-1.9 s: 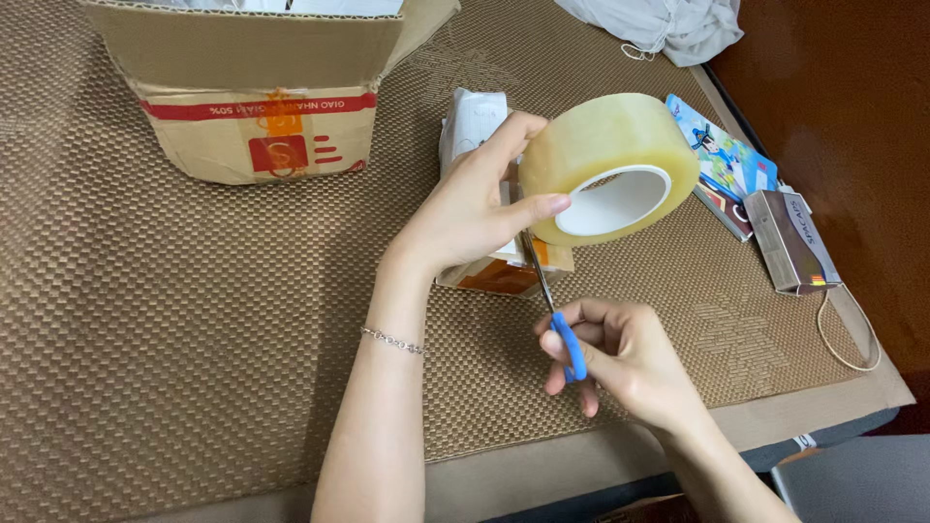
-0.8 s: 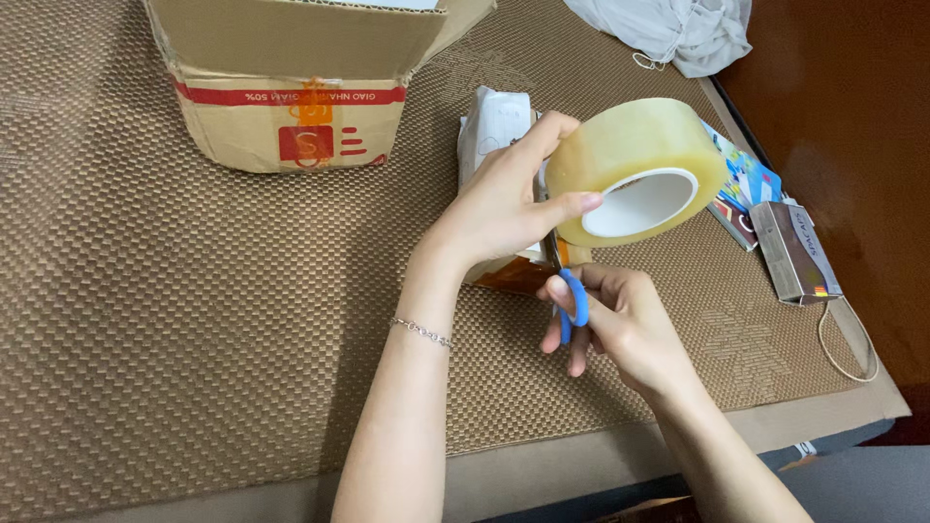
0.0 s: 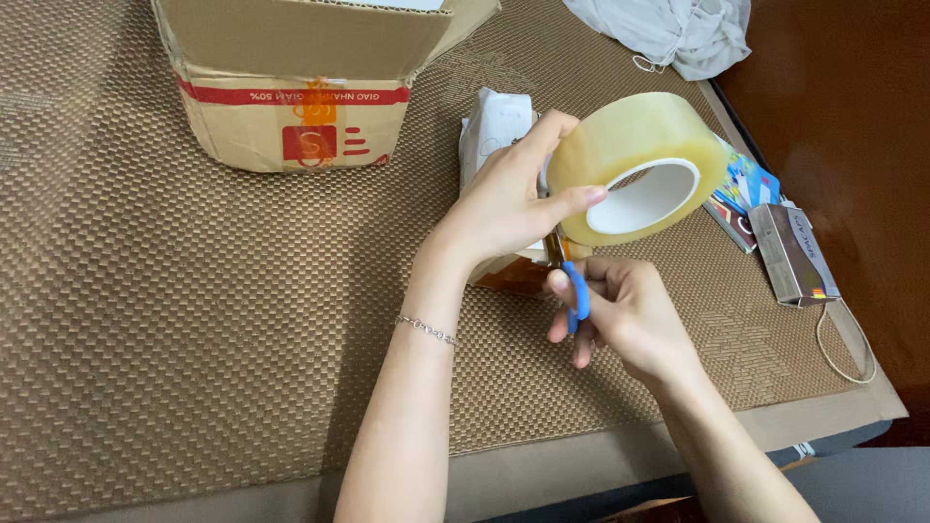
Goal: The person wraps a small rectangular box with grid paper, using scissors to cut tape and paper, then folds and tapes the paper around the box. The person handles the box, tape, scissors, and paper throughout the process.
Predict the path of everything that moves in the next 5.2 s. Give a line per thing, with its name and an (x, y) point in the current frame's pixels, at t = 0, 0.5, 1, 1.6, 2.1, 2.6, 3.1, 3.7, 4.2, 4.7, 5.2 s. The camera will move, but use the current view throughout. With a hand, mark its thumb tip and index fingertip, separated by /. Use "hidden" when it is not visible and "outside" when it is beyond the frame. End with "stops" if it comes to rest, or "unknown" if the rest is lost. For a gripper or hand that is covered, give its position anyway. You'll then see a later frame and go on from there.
roll of clear packing tape: (636, 170) (641, 168) (651, 177) (713, 177) (699, 181) (687, 179) (691, 178) (688, 178) (684, 178) (701, 196) (687, 182)
blue-handled scissors: (567, 270) (583, 291) (657, 308) stops
small box partly wrapped in paper: (516, 200) (516, 200) (516, 200) (547, 188) (530, 193) (529, 194) (540, 194) (561, 195) stops
left hand: (607, 192)/(590, 135) (613, 189)/(591, 132) (617, 200)/(601, 134) (566, 146)/(574, 111) (514, 196)/(542, 155) (523, 214)/(534, 194) (553, 242)/(539, 223) (562, 247)/(559, 203) (617, 214)/(606, 184) (690, 148)/(644, 189) (639, 140)/(630, 165)
right hand: (556, 277)/(551, 293) (582, 309)/(569, 315) (669, 323)/(673, 303) (756, 191)/(747, 163) (734, 186)/(722, 174) (721, 181)/(708, 173) (727, 181)/(709, 176) (725, 181)/(707, 177) (720, 188)/(706, 181) (702, 214)/(710, 185) (693, 211)/(705, 159)

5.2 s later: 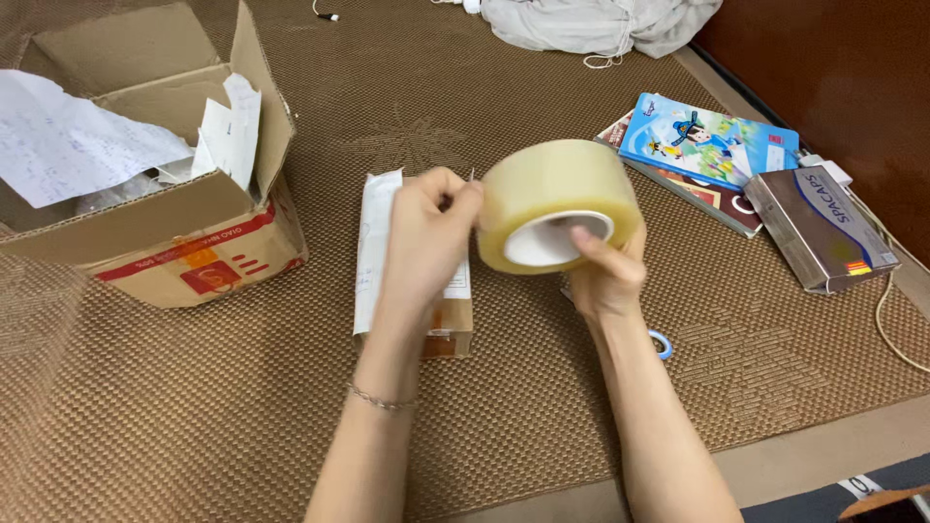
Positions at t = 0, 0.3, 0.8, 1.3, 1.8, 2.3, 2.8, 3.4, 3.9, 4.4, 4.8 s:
roll of clear packing tape: (559, 206) (527, 214) (527, 222) (526, 174) (505, 180) (501, 188) stops
left hand: (479, 187)/(478, 214) (446, 185)/(427, 214) (401, 170)/(383, 195) (382, 170)/(371, 197) (381, 184)/(374, 208) (387, 200)/(376, 223) (390, 206)/(374, 222) (395, 212)/(375, 226) (400, 216)/(375, 210) (389, 219)/(383, 199) (392, 270)/(398, 216)
right hand: (578, 235)/(593, 166) (549, 243)/(570, 200) (556, 226)/(566, 190) (561, 171)/(517, 83) (534, 174)/(484, 106) (531, 180)/(487, 120) stops

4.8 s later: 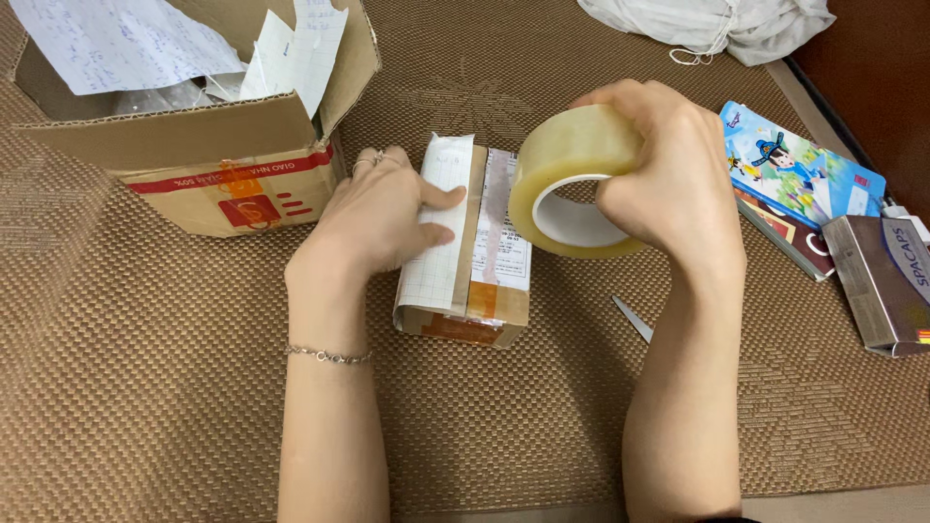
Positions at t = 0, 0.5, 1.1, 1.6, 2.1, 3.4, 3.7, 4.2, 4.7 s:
blue-handled scissors: (641, 325) (641, 325) (641, 325) (658, 359) (629, 394) (465, 292) (457, 291) (470, 288) (476, 275)
left hand: (445, 243)/(461, 189) (454, 199)/(435, 184) (552, 203)/(559, 119) (546, 198)/(544, 123) (543, 196)/(538, 123) (547, 197)/(531, 130) (548, 195)/(529, 128) (553, 197)/(536, 132) (551, 197)/(537, 132)
right hand: (622, 180)/(591, 107) (621, 182)/(588, 111) (602, 190)/(584, 95) (664, 369)/(671, 342) (638, 436)/(627, 396) (455, 275)/(471, 320) (450, 279)/(461, 309) (475, 277)/(470, 297) (472, 258)/(474, 281)

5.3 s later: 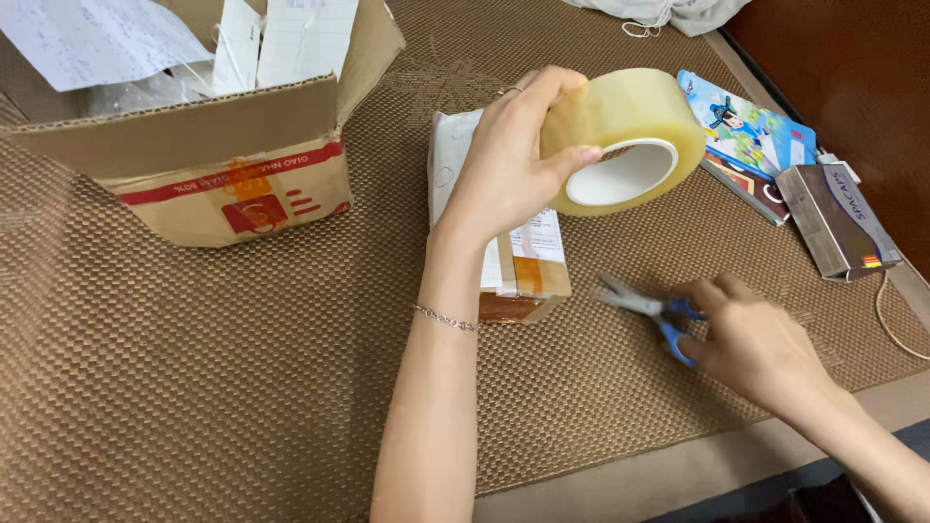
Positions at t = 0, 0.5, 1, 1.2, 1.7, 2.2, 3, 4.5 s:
roll of clear packing tape: (622, 142) (625, 152) (617, 142) (613, 135) (672, 148) (648, 160) (656, 145) (655, 155)
blue-handled scissors: (655, 309) (630, 310) stops
small box partly wrapped in paper: (503, 227) (503, 227) (489, 219) (490, 218) (488, 215) (488, 210) (488, 207) (531, 137)
left hand: (599, 153)/(581, 95) (597, 169)/(595, 91) (491, 163)/(472, 105) (491, 163)/(477, 106) (485, 164)/(470, 106) (613, 228)/(535, 165) (541, 205)/(439, 101) (496, 249)/(468, 129)
right hand: (683, 349)/(684, 291) (626, 162)/(640, 123) (641, 149)/(649, 110) (632, 136)/(655, 91) (679, 150)/(712, 126) (650, 155)/(687, 148) (648, 147)/(709, 135) (520, 226)/(525, 181)

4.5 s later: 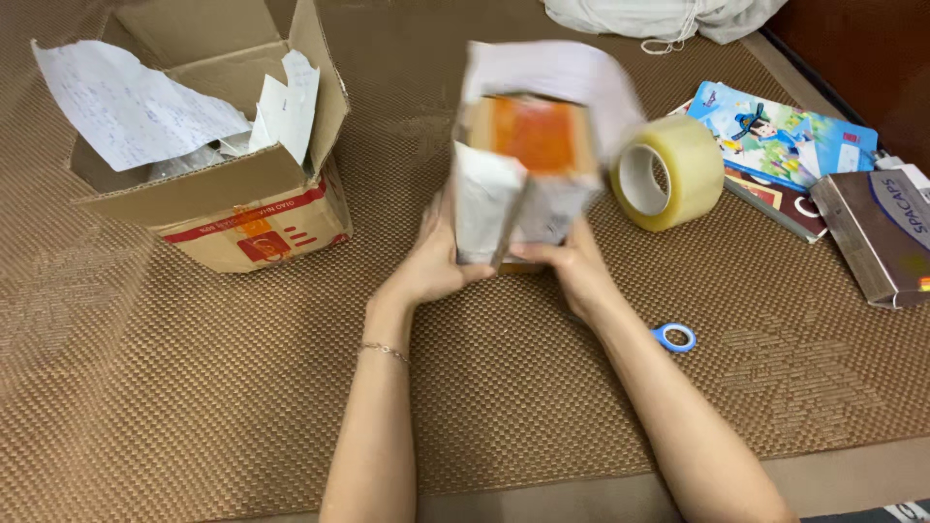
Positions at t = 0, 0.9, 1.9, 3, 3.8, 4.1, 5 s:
small box partly wrapped in paper: (523, 167) (475, 162) stops
torn sheet of grid paper: (286, 110) (286, 110) (203, 95) (137, 139) outside (451, 88) (556, 217)
large open cardboard box: (215, 153) (185, 125) (191, 170) (221, 167) stops
left hand: (495, 275)/(462, 164) (181, 180)/(233, 214) (145, 212)/(202, 244) (127, 211)/(140, 205) outside (441, 245)/(398, 202) (482, 242)/(438, 213)
right hand: (516, 252)/(529, 207) (371, 215)/(363, 157) (254, 91)/(266, 95) (224, 178)/(235, 165) (154, 167)/(157, 44) (433, 171)/(444, 147) (570, 247)/(573, 215)

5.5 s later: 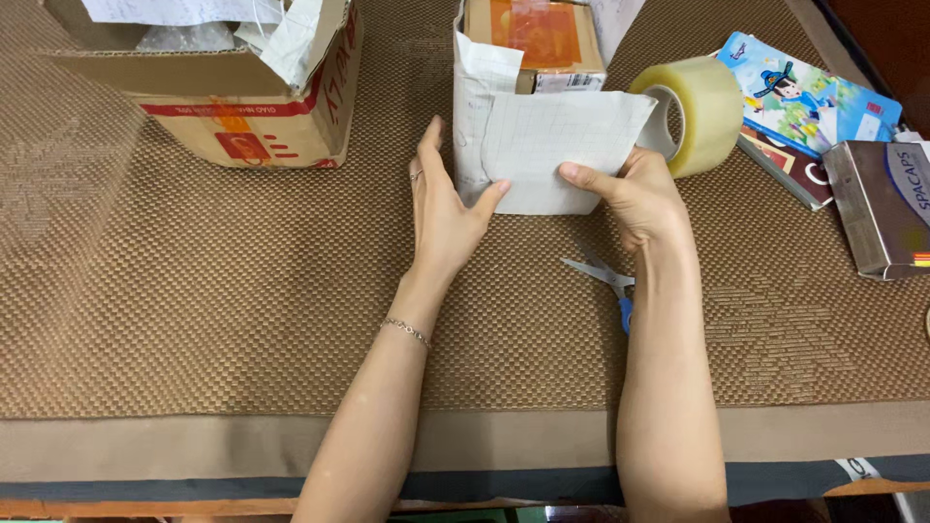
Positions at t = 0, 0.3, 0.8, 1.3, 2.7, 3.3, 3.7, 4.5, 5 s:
torn sheet of grid paper: (559, 151) (711, 69) (543, 135) (582, 133) (566, 143) stops
left hand: (507, 183)/(433, 115) (502, 168)/(456, 124) (468, 148)/(465, 142) (488, 153)/(436, 89) (503, 179)/(450, 99) stops
right hand: (565, 171)/(573, 148) (690, 112)/(684, 62) (731, 103)/(818, 16) (604, 139)/(620, 115) (583, 130)/(596, 111) (586, 126)/(599, 106) stops

